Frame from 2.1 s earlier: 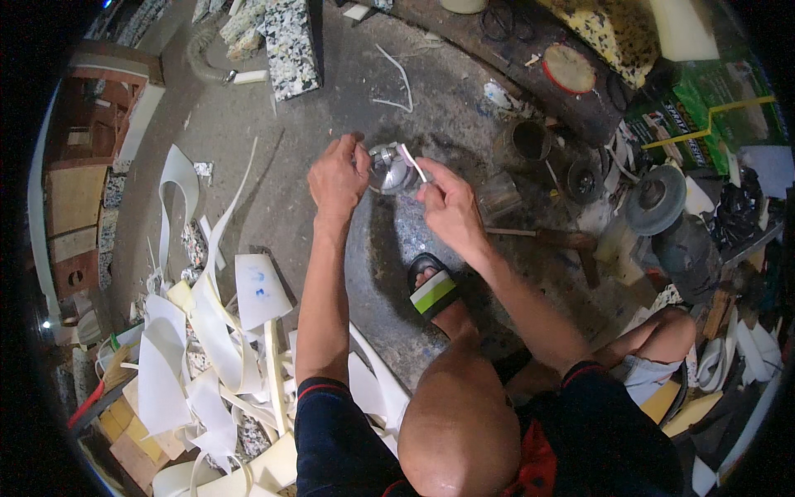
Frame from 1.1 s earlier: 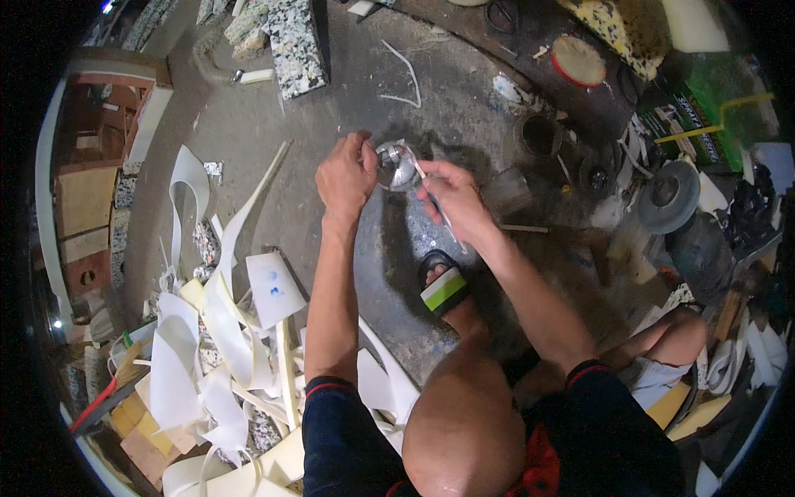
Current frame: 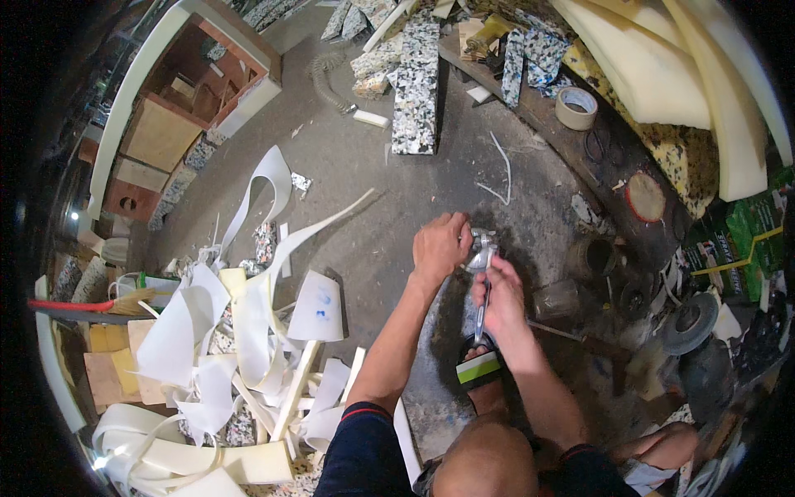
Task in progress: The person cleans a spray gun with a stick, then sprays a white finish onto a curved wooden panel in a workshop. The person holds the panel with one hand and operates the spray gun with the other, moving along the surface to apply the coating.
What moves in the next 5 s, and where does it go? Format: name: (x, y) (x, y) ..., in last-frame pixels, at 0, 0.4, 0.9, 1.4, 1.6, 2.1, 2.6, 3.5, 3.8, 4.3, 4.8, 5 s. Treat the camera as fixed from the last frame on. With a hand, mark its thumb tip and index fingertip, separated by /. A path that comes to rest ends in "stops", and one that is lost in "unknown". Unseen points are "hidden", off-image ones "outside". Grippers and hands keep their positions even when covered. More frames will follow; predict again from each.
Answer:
toothbrush: (483, 298) (483, 295) (479, 293) (497, 258) (494, 238) (491, 244) (496, 241) (491, 295) (490, 294) (489, 279) (476, 290) (472, 295)
right hand: (488, 267)/(489, 259) (485, 269)/(489, 260) (483, 264)/(486, 255) (502, 277)/(502, 256) (495, 274)/(499, 249) (496, 274)/(499, 246) (509, 264)/(502, 240) (491, 275)/(487, 258) (488, 262)/(483, 248) (491, 264)/(489, 248) (484, 262)/(489, 253) (479, 260)/(483, 253)

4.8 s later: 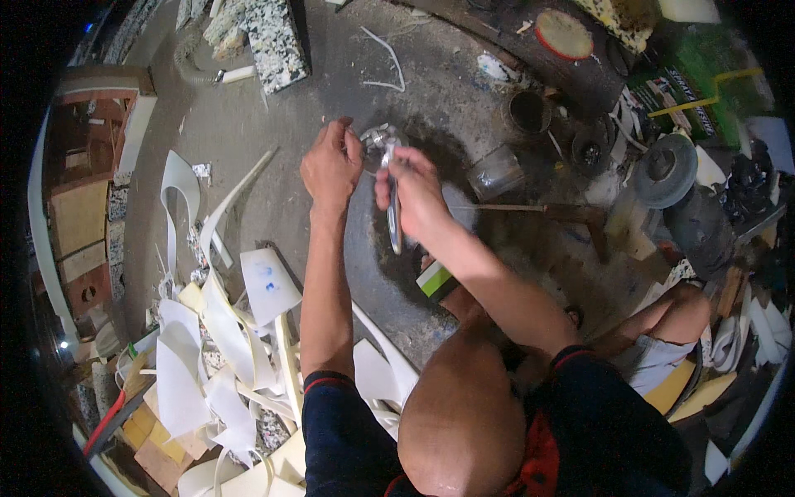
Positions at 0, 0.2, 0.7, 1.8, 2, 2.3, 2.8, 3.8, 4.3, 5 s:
toothbrush: (393, 196) (390, 203) (404, 154) (388, 123) (424, 176) (421, 181) (405, 199) (401, 183) (415, 197) (395, 189)
right hand: (388, 162)/(391, 150) (381, 163)/(385, 153) (411, 164)/(406, 143) (420, 147)/(404, 125) (410, 159)/(400, 143) (405, 162)/(395, 147) (393, 175)/(389, 161) (393, 164)/(392, 145) (401, 172)/(395, 156) (388, 168)/(387, 153)

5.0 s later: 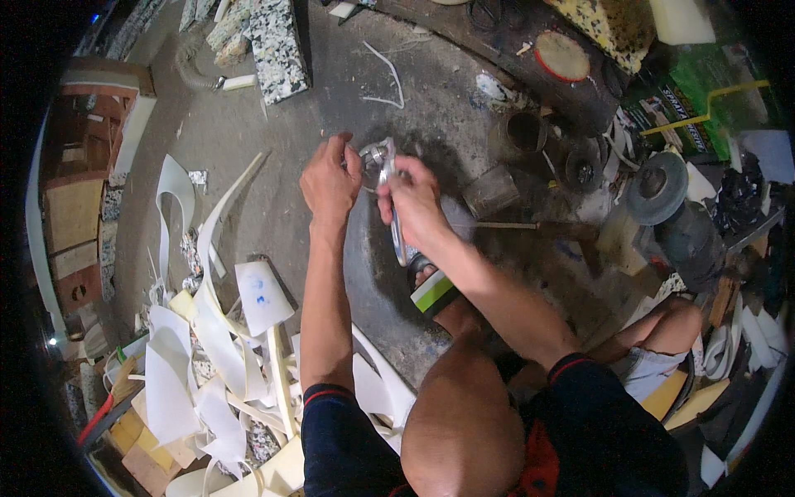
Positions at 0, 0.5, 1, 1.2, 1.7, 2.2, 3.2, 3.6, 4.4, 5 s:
toothbrush: (393, 205) (384, 144) (393, 153) (386, 137) (403, 159) (398, 204) (399, 189) (410, 210) (381, 221) (393, 144)
right hand: (386, 184)/(386, 169) (408, 173)/(397, 153) (420, 177)/(405, 154) (416, 169)/(400, 142) (414, 174)/(403, 156) (394, 178)/(388, 173) (395, 172)/(383, 169) (397, 181)/(386, 178) (380, 192)/(375, 179) (414, 156)/(410, 153)

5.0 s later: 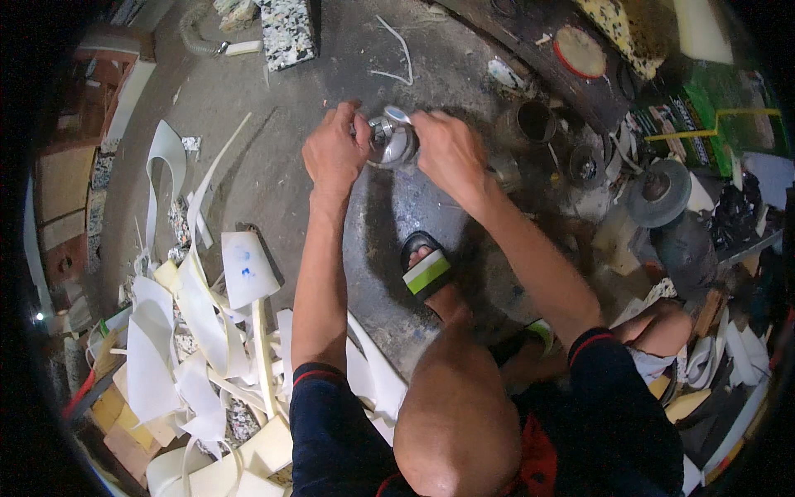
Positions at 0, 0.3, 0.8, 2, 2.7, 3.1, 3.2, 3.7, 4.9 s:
toothbrush: (401, 118) (408, 121) (421, 181) (416, 187) (408, 122) (406, 141) (410, 175) (394, 195) (535, 136)
right hand: (422, 132)/(418, 128) (426, 137)/(422, 131) (404, 146)/(398, 147) (406, 157)/(400, 154) (426, 132)/(423, 127) (408, 150)/(404, 151) (405, 154)/(400, 157) (388, 158)/(382, 161) (481, 202)/(462, 173)

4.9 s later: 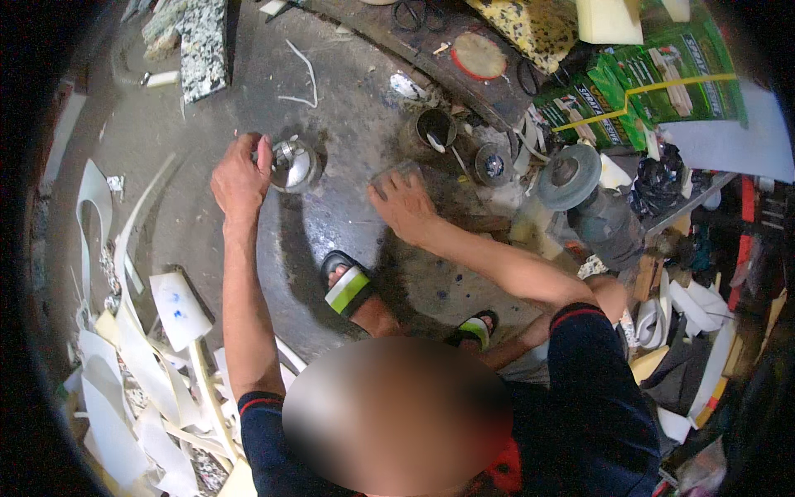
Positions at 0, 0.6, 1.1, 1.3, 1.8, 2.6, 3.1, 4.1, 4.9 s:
metal spray gun with cup: (288, 163) (297, 160) (301, 159) (301, 159) (300, 159) (313, 146) (301, 150) (301, 150) (343, 141)
clear plastic jar: (395, 183) (395, 197) (444, 135) (440, 131) (438, 125) (435, 129) (435, 129) (435, 129) hidden
left hand: (263, 139)/(257, 139) (266, 139)/(258, 142) (267, 137)/(257, 140) (267, 137)/(257, 140) (267, 136)/(257, 139) (267, 140)/(233, 118) (238, 273)/(210, 269) (190, 307)/(137, 303) (186, 292)/(158, 288)
right hand: (391, 214)/(369, 188) (408, 231)/(393, 187) (451, 155)/(479, 134) (443, 148)/(468, 129) (440, 138)/(466, 115) (483, 231)/(484, 225) (416, 242)/(422, 219) (229, 160)/(277, 164) (306, 153)/(320, 174)

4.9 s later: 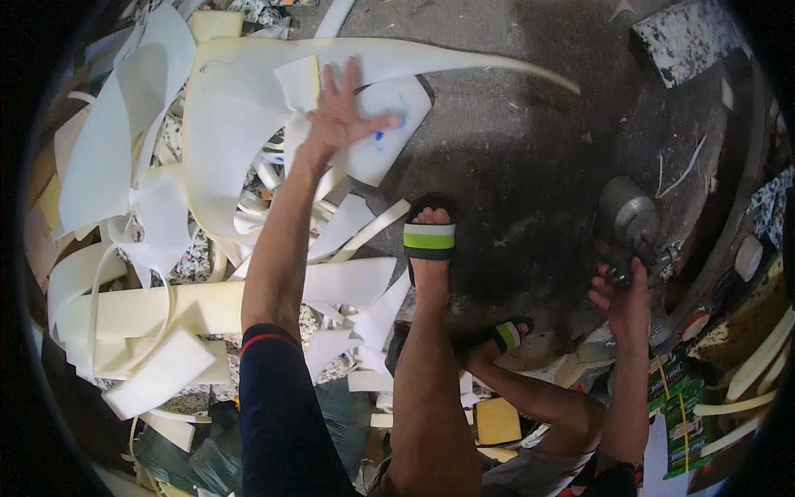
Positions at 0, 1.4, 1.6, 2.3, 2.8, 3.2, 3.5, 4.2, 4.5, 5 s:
metal spray gun with cup: (629, 221) (612, 102) (612, 64) (594, 79) (577, 69) (559, 54) (571, 47) hidden hidden hidden
cream foam offcut with long tail: (236, 118) (225, 104) (225, 127) (225, 127) hidden hidden hidden hidden hidden hidden
curved white foam sheet: outside outside outside (124, 128) hidden hidden hidden hidden hidden hidden
left hand: (386, 112)/(347, 60) (263, 75)/(242, 23) outside (116, 220)/(117, 220) outside outside unknown
right hand: (636, 258)/(616, 260) (679, 133)/(677, 147) (667, 70)/(670, 92) (633, 82)/(645, 93) (620, 71)/(630, 74) (602, 64)/(615, 70) (622, 42)/(627, 53) unknown

